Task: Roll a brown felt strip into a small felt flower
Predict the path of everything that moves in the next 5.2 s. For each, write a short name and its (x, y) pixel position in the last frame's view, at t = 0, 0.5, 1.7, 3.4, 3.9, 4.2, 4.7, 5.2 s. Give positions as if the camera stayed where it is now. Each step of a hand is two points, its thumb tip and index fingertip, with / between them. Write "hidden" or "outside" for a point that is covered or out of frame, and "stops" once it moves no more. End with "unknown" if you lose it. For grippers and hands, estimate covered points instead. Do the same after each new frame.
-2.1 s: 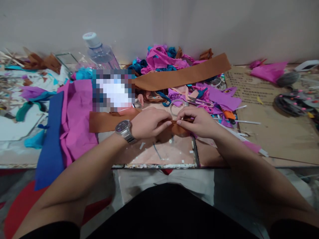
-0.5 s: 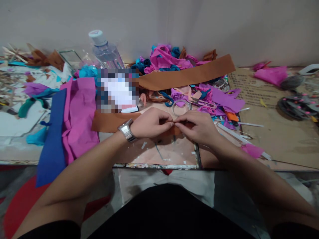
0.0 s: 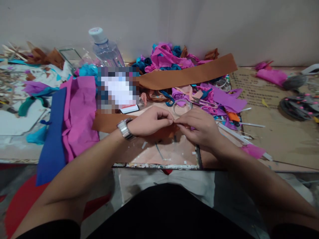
brown felt strip: (113, 121) (114, 122) (113, 122) (159, 119) (145, 120) (130, 124) (112, 122) (110, 124)
left hand: (174, 122)/(175, 128) (175, 122)/(172, 127) (170, 122)/(172, 126) (151, 117)/(153, 118) (125, 118)/(125, 117) (96, 110)/(92, 119) (159, 126)/(162, 114) (169, 123)/(172, 123)
right hand: (179, 125)/(174, 124) (179, 125)/(174, 123) (181, 121)/(178, 120) (189, 114)/(184, 113) (191, 112)/(187, 109) (184, 118)/(182, 117) (179, 122)/(177, 122) (181, 124)/(176, 122)

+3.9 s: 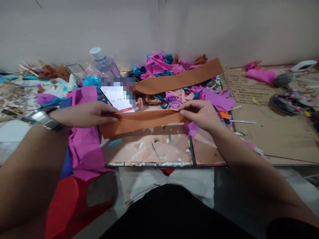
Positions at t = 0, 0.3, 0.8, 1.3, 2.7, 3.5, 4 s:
brown felt strip: (140, 121) (127, 126) (111, 124) stops
left hand: (122, 120)/(123, 120) (96, 115)/(94, 123) (153, 126)/(156, 115) (162, 124)/(166, 124) (169, 121)/(166, 127) stops
right hand: (180, 113)/(178, 110) (175, 118)/(173, 117) (172, 122)/(170, 123) (173, 124)/(169, 123) (172, 123)/(167, 122) (172, 124)/(168, 122) (172, 122)/(170, 122)

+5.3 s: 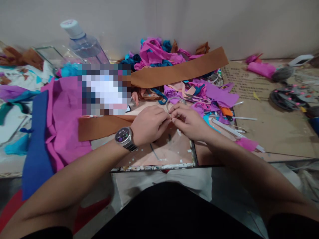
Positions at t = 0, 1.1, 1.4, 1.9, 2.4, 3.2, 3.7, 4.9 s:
brown felt strip: (111, 125) (108, 126) (104, 128) (98, 127) (158, 121) (143, 117) (146, 118) (100, 125)
left hand: (171, 120)/(169, 121) (167, 122)/(168, 124) (166, 122)/(166, 124) (162, 122)/(160, 124) (156, 125)/(148, 122) (134, 117)/(134, 119) (140, 120)/(141, 116) (167, 125)/(164, 129)
right hand: (173, 120)/(173, 123) (175, 122)/(175, 124) (176, 122)/(176, 124) (177, 120)/(178, 123) (183, 117)/(184, 120) (188, 113)/(192, 114) (188, 112)/(191, 114) (169, 128)/(168, 125)

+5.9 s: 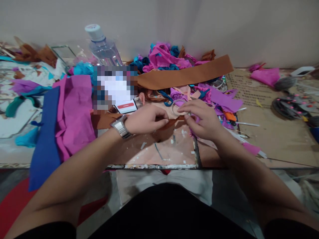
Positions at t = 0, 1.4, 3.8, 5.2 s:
brown felt strip: (107, 120) (107, 122) (133, 115) (157, 125)
left hand: (167, 121)/(165, 126) (170, 127)/(167, 131) (86, 107)/(86, 117) (153, 124)/(145, 130)
right hand: (186, 117)/(178, 113) (175, 125)/(172, 124) (189, 111)/(183, 109) (184, 121)/(182, 122)

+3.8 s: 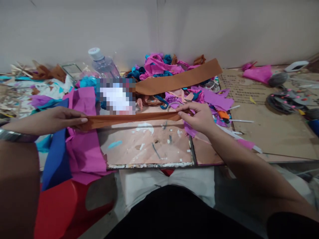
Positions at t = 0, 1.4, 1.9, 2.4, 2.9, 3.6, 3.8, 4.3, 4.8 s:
brown felt strip: (131, 119) (153, 127) (130, 129) (137, 128) (115, 130) (110, 129) stops
left hand: (90, 114)/(91, 123) (148, 126)/(143, 132) unknown
right hand: (180, 112)/(175, 111) (177, 121)/(175, 123) (178, 120)/(177, 122) (177, 119)/(176, 121) (175, 122)/(173, 124) (168, 125)/(166, 125) (169, 124)/(166, 125) (170, 124)/(166, 123) (171, 121)/(167, 120)

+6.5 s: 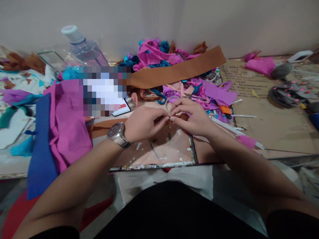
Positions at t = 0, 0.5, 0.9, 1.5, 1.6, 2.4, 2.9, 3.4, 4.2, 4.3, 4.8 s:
brown felt strip: (105, 127) (102, 128) (104, 130) (99, 132) (99, 132) (99, 133) (158, 127) (98, 127) (95, 136) stops
left hand: (167, 118)/(167, 121) (166, 120)/(164, 125) (168, 132)/(170, 114) (159, 132)/(172, 110) (159, 134)/(172, 112) (166, 123)/(163, 127) (159, 121)/(157, 123) (164, 128)/(160, 131) (163, 129)/(159, 132) stops
right hand: (172, 118)/(172, 119) (171, 120)/(171, 122) (170, 123)/(170, 125) (169, 122)/(170, 124) (169, 122)/(170, 124) (170, 123)/(168, 125) (174, 122)/(173, 124) (169, 126)/(166, 128) (168, 124)/(163, 123) (167, 126)/(162, 124) (167, 124)/(166, 124)

